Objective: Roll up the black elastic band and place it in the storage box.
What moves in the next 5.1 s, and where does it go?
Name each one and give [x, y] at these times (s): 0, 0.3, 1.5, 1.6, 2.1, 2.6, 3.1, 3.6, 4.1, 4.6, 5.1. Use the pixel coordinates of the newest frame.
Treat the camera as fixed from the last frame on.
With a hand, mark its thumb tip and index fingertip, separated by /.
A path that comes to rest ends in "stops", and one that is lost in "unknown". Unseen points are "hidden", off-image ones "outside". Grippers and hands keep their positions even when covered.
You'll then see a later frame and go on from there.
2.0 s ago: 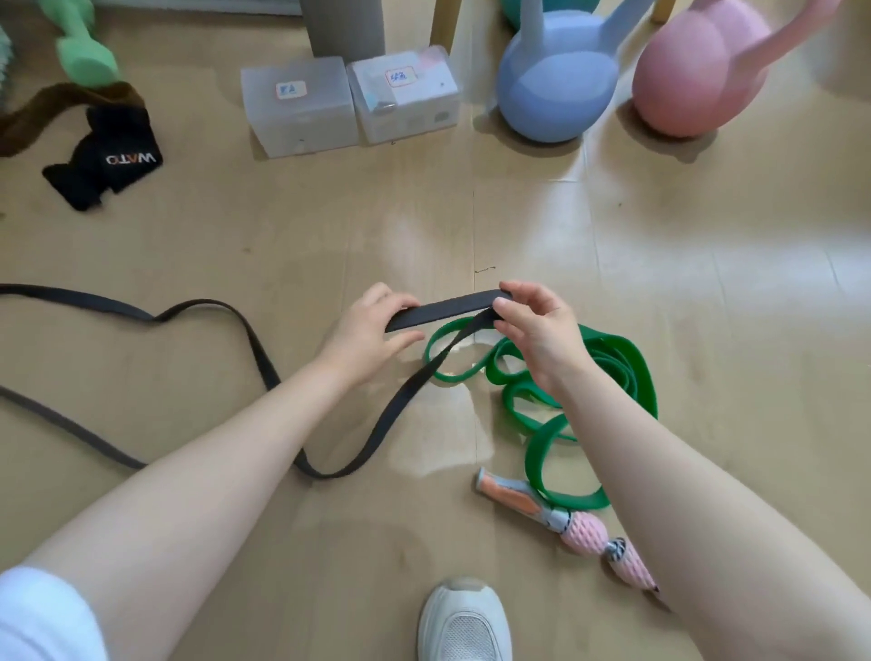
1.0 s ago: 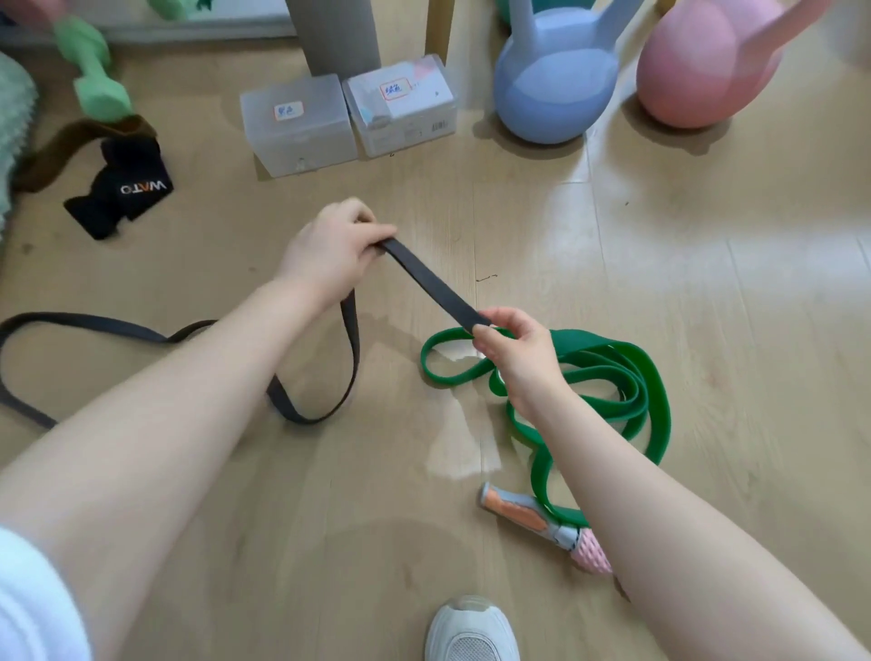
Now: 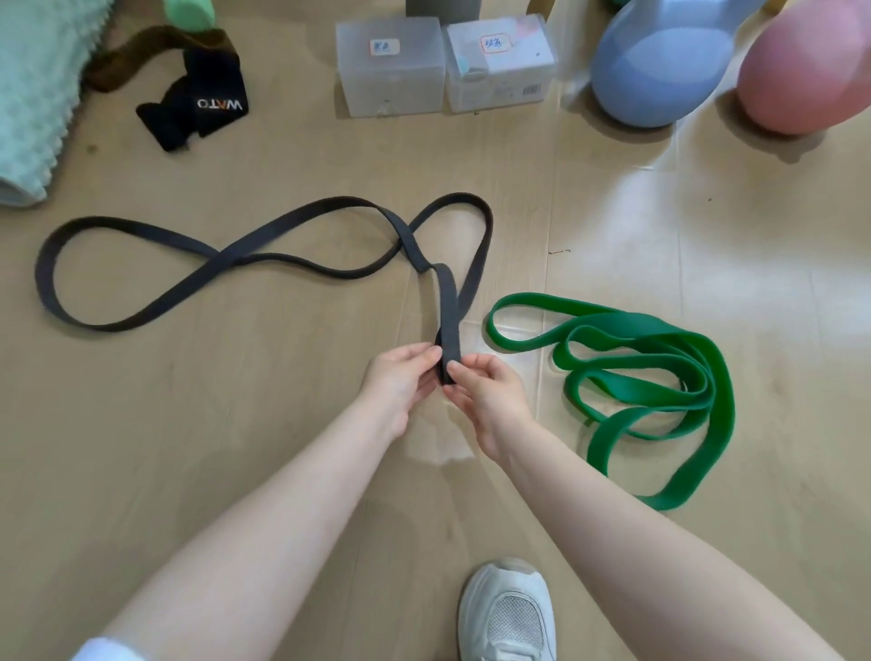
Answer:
black elastic band: [422, 270] [434, 292] [440, 309] [437, 308] [424, 310] [416, 315] [350, 328] [179, 234] [164, 293] [189, 309] [220, 361]
left hand: [440, 353]/[440, 346] [452, 364]/[442, 356] [453, 378]/[447, 378] [447, 380]/[436, 378] [422, 386]/[416, 375] [410, 391]/[399, 384] [328, 348]/[316, 346] [168, 250]/[132, 244] [157, 280]/[135, 280] [189, 304]/[167, 300] [230, 365]/[198, 357]
right hand: [449, 365]/[459, 361] [447, 381]/[466, 380] [468, 388]/[460, 389] [465, 387]/[457, 390] [428, 380]/[424, 393] [410, 389]/[432, 388] [366, 336]/[363, 314] [222, 241]/[234, 227] [167, 302]/[179, 302] [205, 312]/[209, 314] [234, 358]/[228, 347]

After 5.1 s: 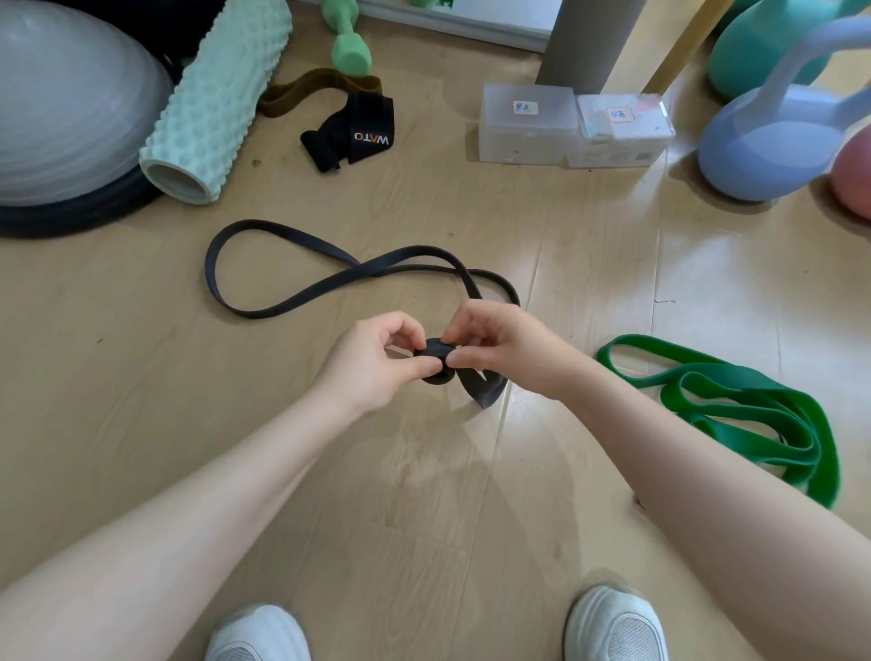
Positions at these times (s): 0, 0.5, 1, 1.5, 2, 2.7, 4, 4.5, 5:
black elastic band: [437, 358] [427, 324] [418, 324] [447, 354] [435, 332] [451, 343] [471, 203] hidden hidden
left hand: [440, 363]/[424, 352] [412, 320]/[400, 315] [407, 316]/[391, 313] [439, 356]/[425, 321] [429, 334]/[420, 313] [443, 353]/[436, 335] [469, 192]/[497, 151] unknown
right hand: [445, 357]/[450, 347] [443, 326]/[445, 312] [430, 332]/[435, 320] [462, 348]/[449, 336] [450, 344]/[458, 328] [462, 338]/[466, 332] [500, 246]/[494, 226] unknown

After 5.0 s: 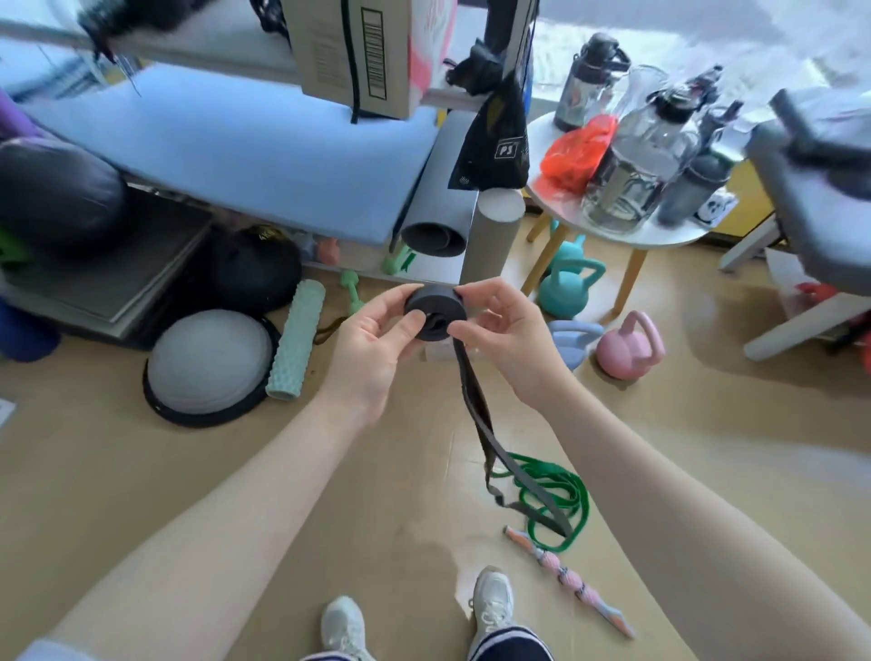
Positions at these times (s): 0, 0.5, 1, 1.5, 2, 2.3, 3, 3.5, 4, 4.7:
black elastic band: [435, 313] [483, 384] [456, 371] [454, 365] [457, 374] [458, 415] [459, 402] [463, 383] [455, 401] [450, 366]
left hand: [420, 312]/[429, 286] [494, 385]/[486, 365] [453, 367]/[455, 344] [448, 365]/[446, 337] [449, 376]/[441, 362] [456, 415]/[451, 391] [455, 398]/[459, 375] [451, 383]/[448, 369] [464, 391]/[465, 377] [438, 352]/[437, 331]
right hand: [447, 326]/[456, 298] [497, 380]/[481, 355] [473, 377]/[481, 360] [465, 379]/[482, 358] [467, 380]/[478, 365] [467, 410]/[464, 397] [484, 402]/[489, 392] [484, 385]/[481, 351] [464, 393]/[478, 372] [476, 374]/[482, 369]

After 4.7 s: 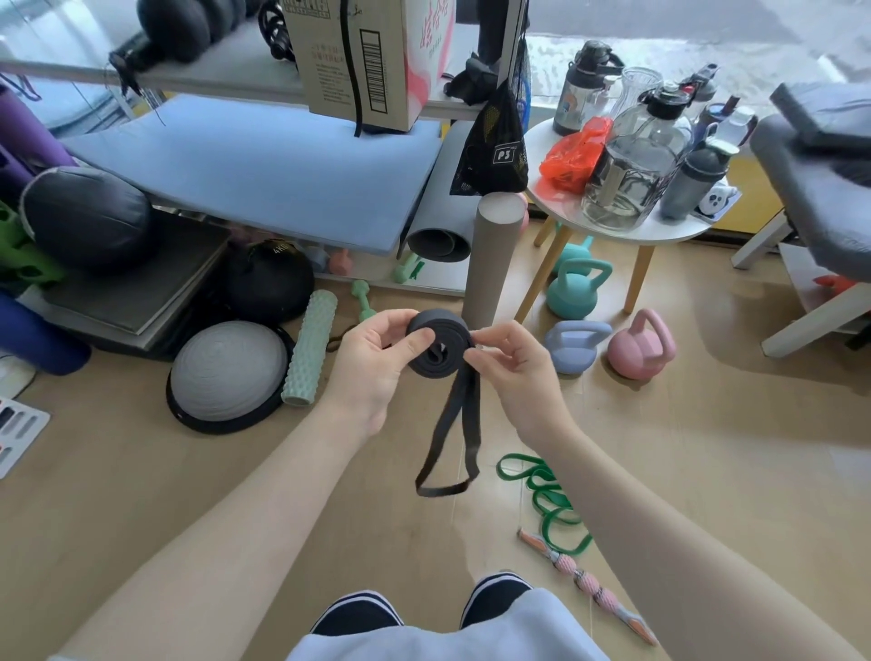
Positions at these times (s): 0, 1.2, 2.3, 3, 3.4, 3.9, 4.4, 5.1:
black elastic band: [440, 345] [455, 355] [434, 362] [426, 359] [428, 370] [425, 357] [419, 359] [430, 383]
left hand: [428, 332]/[427, 313] [439, 346]/[442, 326] [423, 356]/[429, 327] [413, 361]/[414, 330] [425, 359]/[434, 338] [414, 346]/[419, 318] [398, 359]/[402, 342] [424, 372]/[433, 344]
right hand: [466, 353]/[470, 346] [483, 358]/[488, 334] [459, 362]/[451, 337] [446, 348]/[434, 328] [444, 360]/[448, 332] [452, 347]/[455, 331] [444, 354]/[432, 317] [454, 385]/[456, 358]

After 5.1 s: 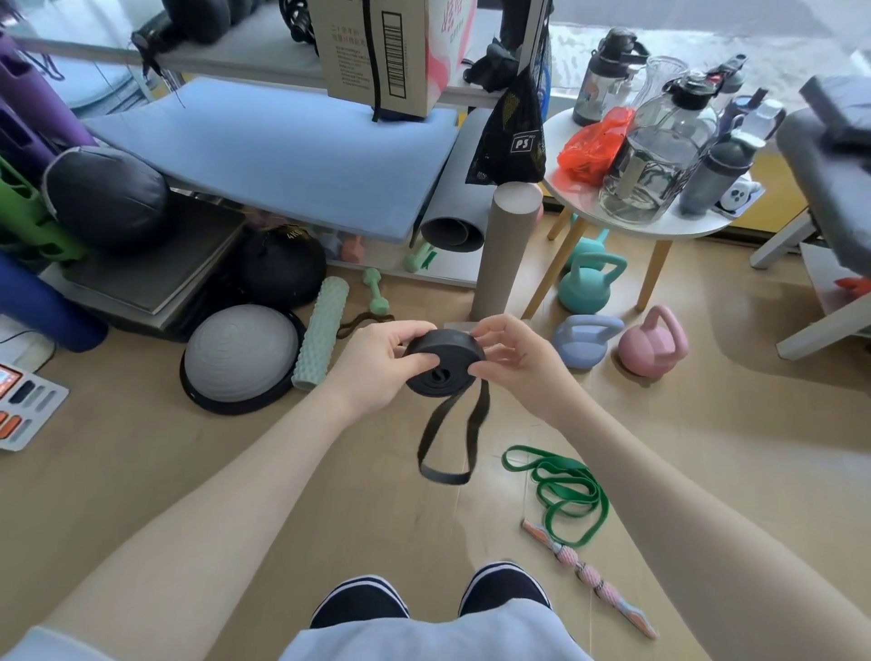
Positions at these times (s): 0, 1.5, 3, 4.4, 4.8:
black elastic band: [444, 364] [440, 392] [421, 401] [394, 366] [394, 361]
left hand: [438, 353]/[447, 326] [440, 373]/[439, 349] [428, 378]/[424, 370] [392, 353]/[394, 338] [391, 346]/[390, 329]
right hand: [467, 367]/[471, 340] [452, 365]/[452, 346] [459, 408]/[464, 385] [419, 359]/[431, 336] [445, 358]/[438, 335]

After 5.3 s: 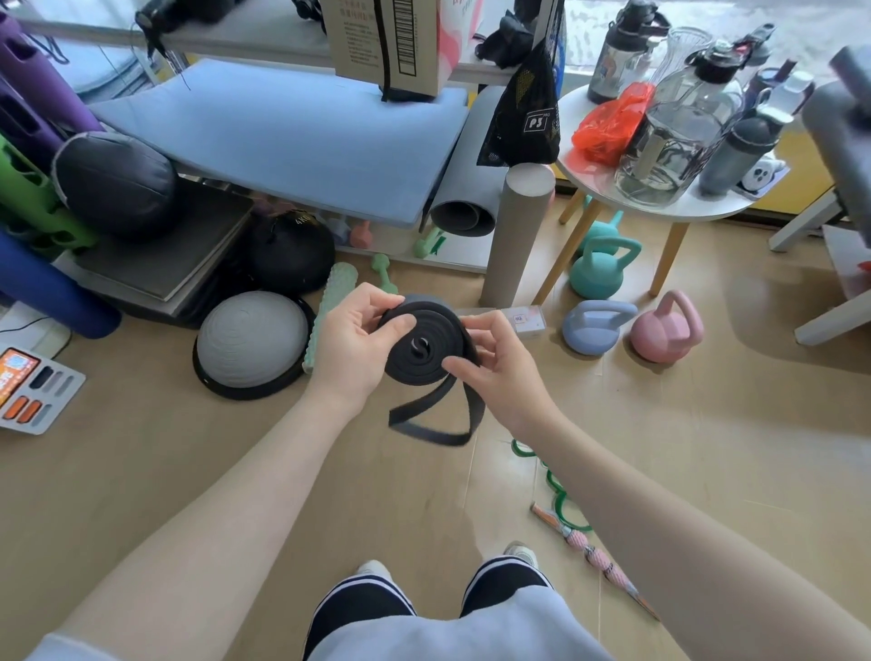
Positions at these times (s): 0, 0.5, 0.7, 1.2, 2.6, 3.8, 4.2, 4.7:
black elastic band: [423, 343] [449, 369] [455, 376] [442, 378] [423, 368] [471, 391] [466, 397] [391, 353]
left hand: [411, 316]/[407, 306] [433, 361]/[417, 346] [459, 357]/[450, 340] [445, 358]/[440, 349] [420, 348]/[418, 340] [462, 373]/[459, 350] [461, 367]/[486, 349] [365, 330]/[376, 303]
right hand: [443, 355]/[455, 335] [470, 352]/[455, 329] [474, 355]/[453, 334] [490, 376]/[484, 361] [460, 379]/[470, 361] [486, 359]/[469, 345] [481, 366]/[495, 330] [526, 393]/[523, 384]

